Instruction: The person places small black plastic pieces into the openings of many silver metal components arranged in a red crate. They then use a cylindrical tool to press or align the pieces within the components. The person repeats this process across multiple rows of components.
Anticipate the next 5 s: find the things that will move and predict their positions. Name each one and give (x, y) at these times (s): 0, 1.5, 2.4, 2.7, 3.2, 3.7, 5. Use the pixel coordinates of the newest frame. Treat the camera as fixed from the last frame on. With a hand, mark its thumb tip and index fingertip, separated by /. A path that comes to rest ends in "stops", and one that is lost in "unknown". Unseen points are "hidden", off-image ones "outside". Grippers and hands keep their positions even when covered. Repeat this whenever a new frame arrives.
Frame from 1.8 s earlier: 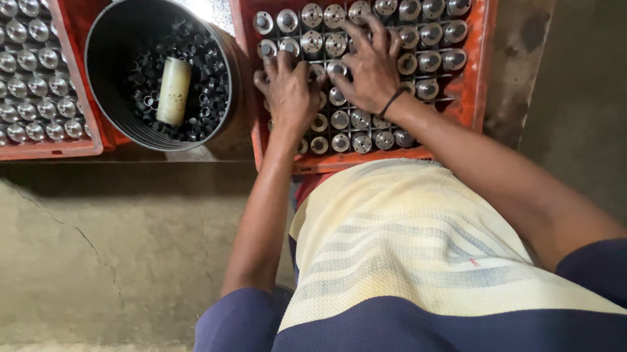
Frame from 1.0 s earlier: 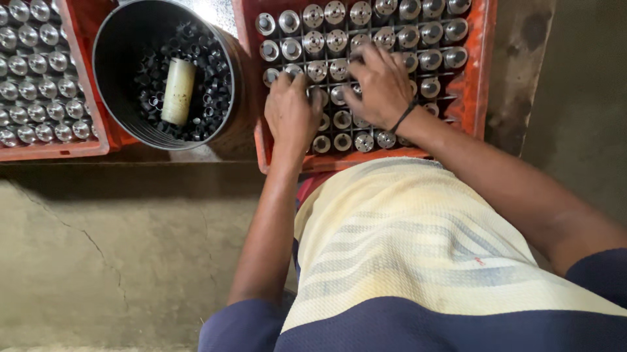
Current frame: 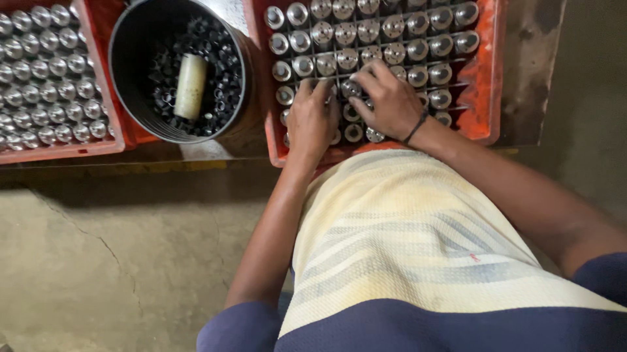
left hand: (333, 96)/(330, 85) (339, 125)/(329, 128) (340, 139)/(334, 129) (343, 135)/(338, 137) (321, 143)/(301, 132) (319, 142)/(304, 126) (303, 105)/(295, 97)
right hand: (354, 102)/(357, 80) (358, 131)/(353, 116) (360, 148)/(355, 126) (363, 149)/(364, 125) (338, 140)/(332, 121) (322, 130)/(326, 120) (323, 113)/(311, 95)

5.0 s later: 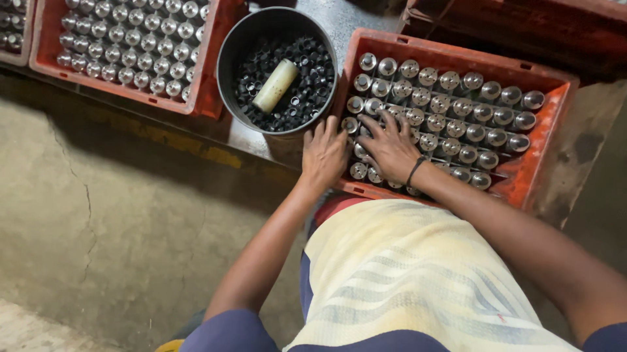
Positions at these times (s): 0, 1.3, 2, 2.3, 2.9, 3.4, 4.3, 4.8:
silver metal cylinder: (350, 125) (350, 125) (352, 126) (351, 145) (360, 117) hidden hidden hidden
silver metal cylinder: (369, 132) (369, 132) (368, 129) (394, 129) (375, 123) (368, 131) stops
left hand: (348, 145)/(344, 136) (345, 148)/(349, 133) (350, 127)/(348, 114) (328, 129)/(341, 126) (357, 130)/(360, 116) (358, 103)/(356, 87) (363, 114)/(369, 103) (361, 89)/(359, 61)
right hand: (362, 159)/(358, 140) (367, 154)/(370, 142) (366, 134)/(367, 119) (388, 124)/(397, 112) (376, 133)/(372, 118) (380, 118)/(366, 95) (381, 124)/(380, 94) (390, 99)/(378, 74)

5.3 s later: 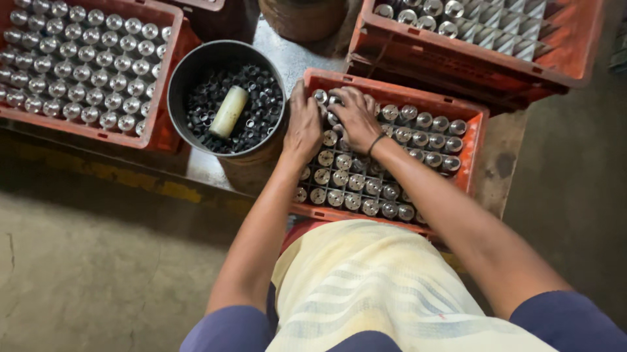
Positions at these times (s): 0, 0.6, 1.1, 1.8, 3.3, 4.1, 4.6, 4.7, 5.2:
silver metal cylinder: hidden hidden hidden hidden (400, 115) (413, 127) (410, 121) (409, 116) (401, 116)
silver metal cylinder: hidden hidden hidden hidden (434, 125) (430, 129) (455, 128) (445, 137) (443, 133)
left hand: (318, 102)/(315, 87) (319, 136)/(318, 112) (321, 116)/(323, 106) (322, 87)/(319, 77) (338, 107)/(331, 90) (421, 126)/(410, 114) (398, 90)/(407, 95) (423, 110)/(397, 107) (415, 137)/(405, 125)
right hand: (332, 121)/(323, 101) (334, 140)/(335, 112) (338, 124)/(334, 105) (337, 107)/(325, 89) (401, 151)/(401, 141) (431, 137)/(419, 112) (482, 108)/(471, 105) (450, 115)/(452, 114) (431, 133)/(436, 122)

